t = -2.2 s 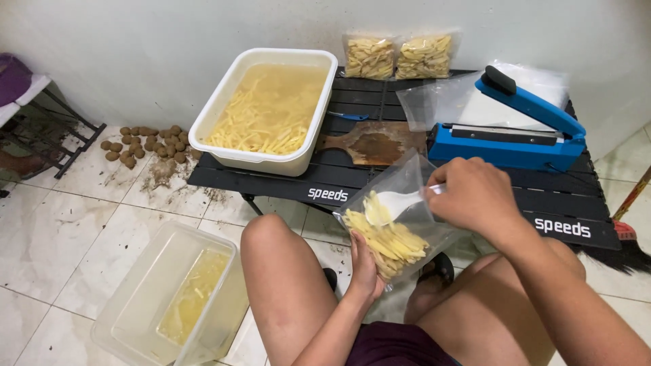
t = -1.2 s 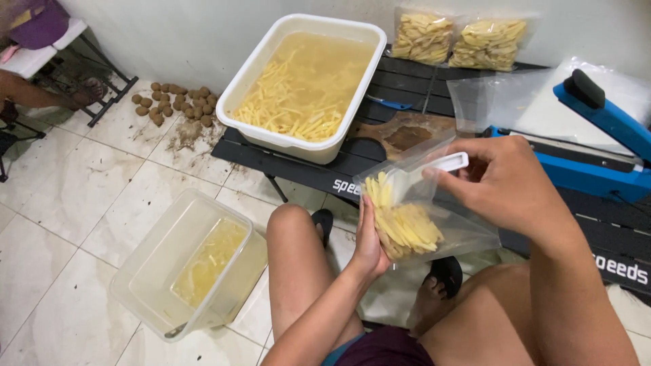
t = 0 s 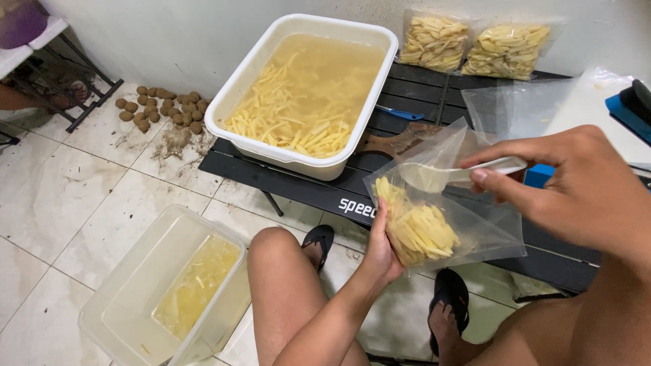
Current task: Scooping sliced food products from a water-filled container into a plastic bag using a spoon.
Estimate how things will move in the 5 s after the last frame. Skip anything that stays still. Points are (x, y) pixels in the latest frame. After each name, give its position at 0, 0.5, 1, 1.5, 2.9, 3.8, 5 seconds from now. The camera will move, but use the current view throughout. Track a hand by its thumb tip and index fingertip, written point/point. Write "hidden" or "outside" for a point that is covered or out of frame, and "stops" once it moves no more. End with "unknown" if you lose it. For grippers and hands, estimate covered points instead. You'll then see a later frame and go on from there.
clear plastic bag of potato strips: (437, 207) (442, 209) (439, 206) (433, 196) (420, 176) (192, 122) (153, 134)
white plastic spoon: (455, 176) (448, 198) (488, 183) (508, 183) (483, 160) (472, 43) hidden
left hand: (379, 199)/(414, 192) (375, 204)/(418, 198) (388, 204)/(391, 192) (369, 218)/(405, 192) (407, 220)/(403, 184) (180, 181)/(217, 136) (141, 184)/(168, 153)
right hand: (474, 175)/(462, 166) (496, 205)/(468, 198) (519, 180)/(504, 173) (539, 164)/(534, 155) (518, 159)/(521, 155) (497, 100)/(481, 79) (320, 72)/(329, 76)

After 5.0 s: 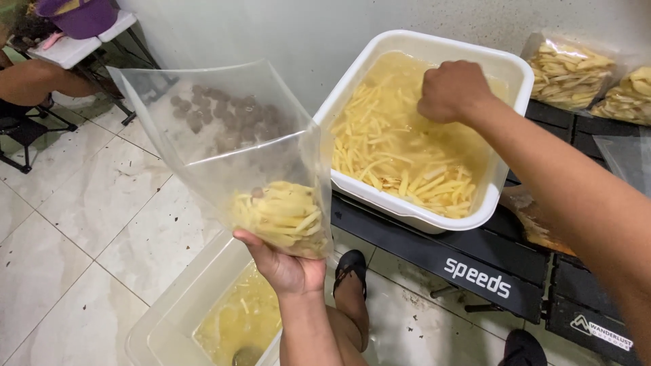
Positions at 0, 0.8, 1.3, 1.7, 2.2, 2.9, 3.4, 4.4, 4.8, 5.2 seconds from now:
clear plastic bag of potato strips: (254, 168) (257, 167) (262, 165) (266, 160) (262, 159) (268, 159) (277, 158) (279, 159) (286, 157) (286, 156)
white plastic spoon: hidden (445, 99) (417, 141) (422, 138) (452, 115) (461, 151) (421, 155) (464, 142) (475, 136) (473, 178)
spoonful of potato strips: hidden hidden hidden hidden hidden hidden hidden (423, 159) (432, 151) (435, 191)
left hand: (240, 233)/(264, 188) (243, 230)/(268, 187) (247, 223)/(266, 185) (252, 218)/(271, 180) (250, 219)/(279, 180) (256, 218)/(285, 180) (261, 213)/(277, 180) (263, 216)/(290, 179) (269, 213)/(296, 174) (272, 211)/(297, 175)
right hand: (435, 99)/(446, 105) (482, 82)/(491, 93) (433, 125)/(440, 134) (451, 123)/(440, 136) (472, 100)/(467, 109) (508, 138)/(514, 154) (447, 145)/(449, 161) (496, 127)/(490, 133) (507, 124)/(503, 126) (512, 155)/(521, 176)

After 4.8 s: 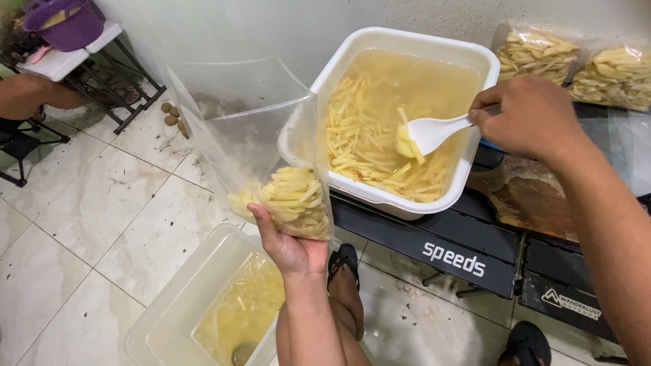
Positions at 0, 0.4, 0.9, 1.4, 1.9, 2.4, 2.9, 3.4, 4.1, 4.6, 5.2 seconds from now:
clear plastic bag of potato strips: (267, 155) (266, 153) (267, 153) (264, 154) (266, 154) (266, 154) (262, 157) (269, 156) (280, 155) (307, 150) (345, 153)
white plastic spoon: (448, 126) (445, 165) (414, 147) (442, 130) (418, 149) (410, 151) (426, 136) (420, 156) (415, 159) (449, 136) (472, 152)
spoonful of potato strips: (409, 142) (411, 180) (380, 152) (407, 137) (384, 166) (374, 161) (386, 143) (388, 177) (383, 178) (411, 148) (429, 170)
left hand: (252, 207)/(278, 170) (255, 205)/(279, 171) (253, 200)/(270, 169) (250, 207)/(278, 172) (251, 206)/(276, 173) (252, 204)/(267, 174) (247, 208)/(274, 175) (252, 207)/(280, 173) (260, 202)/(275, 174) (281, 199)/(314, 170) (310, 200)/(339, 170)
right hand: (476, 112)/(474, 115) (478, 141)/(489, 161) (447, 146)/(436, 156) (468, 115)/(467, 119) (445, 135)/(439, 138) (438, 143)/(433, 147) (448, 127)/(447, 130) (439, 141)/(436, 144) (436, 145)/(431, 150) (480, 125)/(471, 128) (504, 135)/(496, 147)

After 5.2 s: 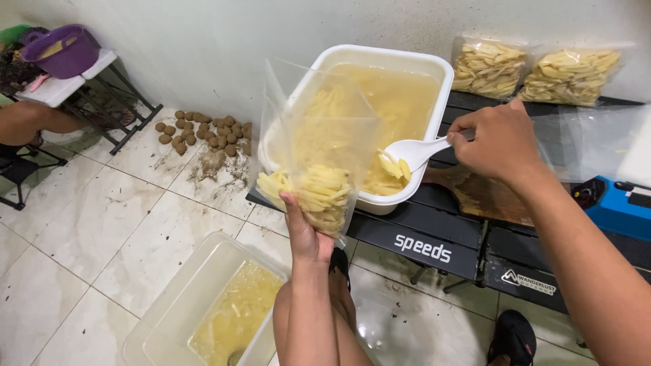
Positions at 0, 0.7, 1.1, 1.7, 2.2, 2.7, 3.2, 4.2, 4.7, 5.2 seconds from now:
clear plastic bag of potato strips: (315, 155) (383, 182) (490, 256) (551, 273) (574, 279) (571, 266) (558, 257) (582, 252) stops
white plastic spoon: (429, 148) (530, 140) (587, 183) outside (614, 249) (601, 226) (631, 225) outside outside outside
spoonful of potato strips: (395, 167) (477, 148) (518, 192) (585, 262) (549, 258) hidden hidden hidden hidden hidden
left hand: (284, 196)/(312, 171) (314, 214)/(351, 180) (401, 257)/(448, 242) (464, 268)/(486, 250) (483, 255)/(532, 251) (485, 250)/(538, 243) (484, 246)/(532, 239) (536, 282)/(525, 242) (535, 281)/(522, 238) (534, 283)/(531, 248)
right hand: (454, 132)/(450, 143) (568, 126)/(567, 135) unknown

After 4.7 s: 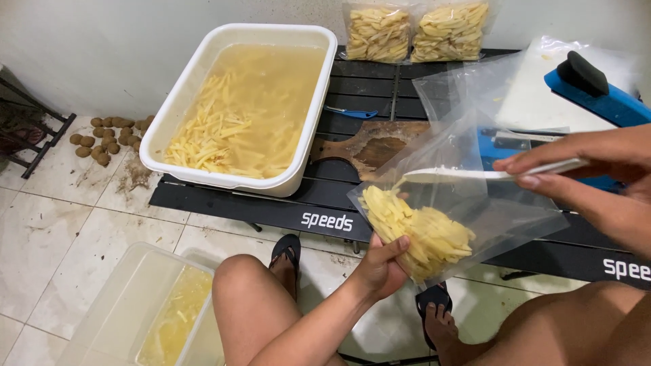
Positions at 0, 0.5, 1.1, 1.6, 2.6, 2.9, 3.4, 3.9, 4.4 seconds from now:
clear plastic bag of potato strips: (446, 205) (449, 208) (456, 219) (458, 215) (414, 177) (420, 180) (418, 181) (381, 178) (47, 214)
white plastic spoon: (483, 175) (475, 187) (470, 199) (476, 196) (474, 177) (501, 164) (501, 175) (422, 143) (330, 107)
left hand: (408, 239)/(407, 198) (409, 241)/(416, 207) (415, 248)/(417, 217) (411, 248)/(418, 217) (384, 221)/(389, 181) (383, 219)/(382, 181) (381, 226)/(382, 184) (303, 229)/(327, 183) (72, 257)/(120, 190)
right hand: (521, 179)/(500, 170) (518, 193)/(495, 189) (507, 213)/(479, 198) (538, 212)/(499, 207) (530, 176)/(506, 167) (568, 140)/(550, 140) (572, 153)/(557, 146) (426, 303)/(427, 307) (361, 116)/(351, 104)

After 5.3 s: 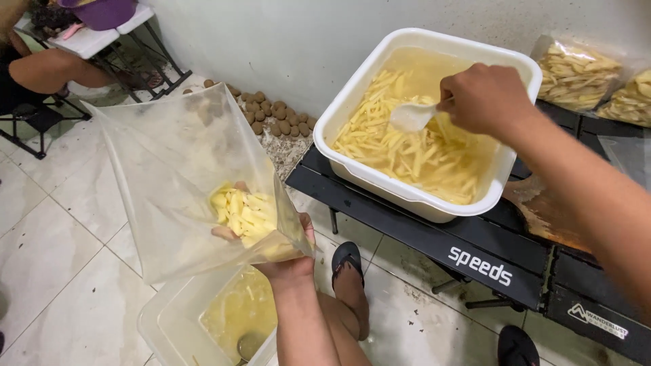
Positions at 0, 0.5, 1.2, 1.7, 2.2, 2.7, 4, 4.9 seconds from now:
clear plastic bag of potato strips: (214, 195) (214, 196) (220, 187) (223, 184) (214, 178) (226, 171) (223, 171) (240, 165)
white plastic spoon: (429, 111) (482, 145) (452, 172) (454, 107) (431, 90) (446, 151) (417, 139) (457, 165)
left hand: (216, 230)/(241, 184) (218, 230)/(257, 192) (225, 224)/(248, 184) (225, 226)/(250, 185) (243, 224)/(264, 194) (243, 220)/(261, 188) (243, 217)/(255, 189) (248, 209)/(268, 170)
right hand: (443, 104)/(452, 111) (505, 144)/(507, 147) (465, 164)/(478, 167) (473, 94)/(494, 108) (474, 91)/(466, 101) (466, 146)/(479, 151) (436, 133)/(438, 144) (470, 153)/(483, 162)

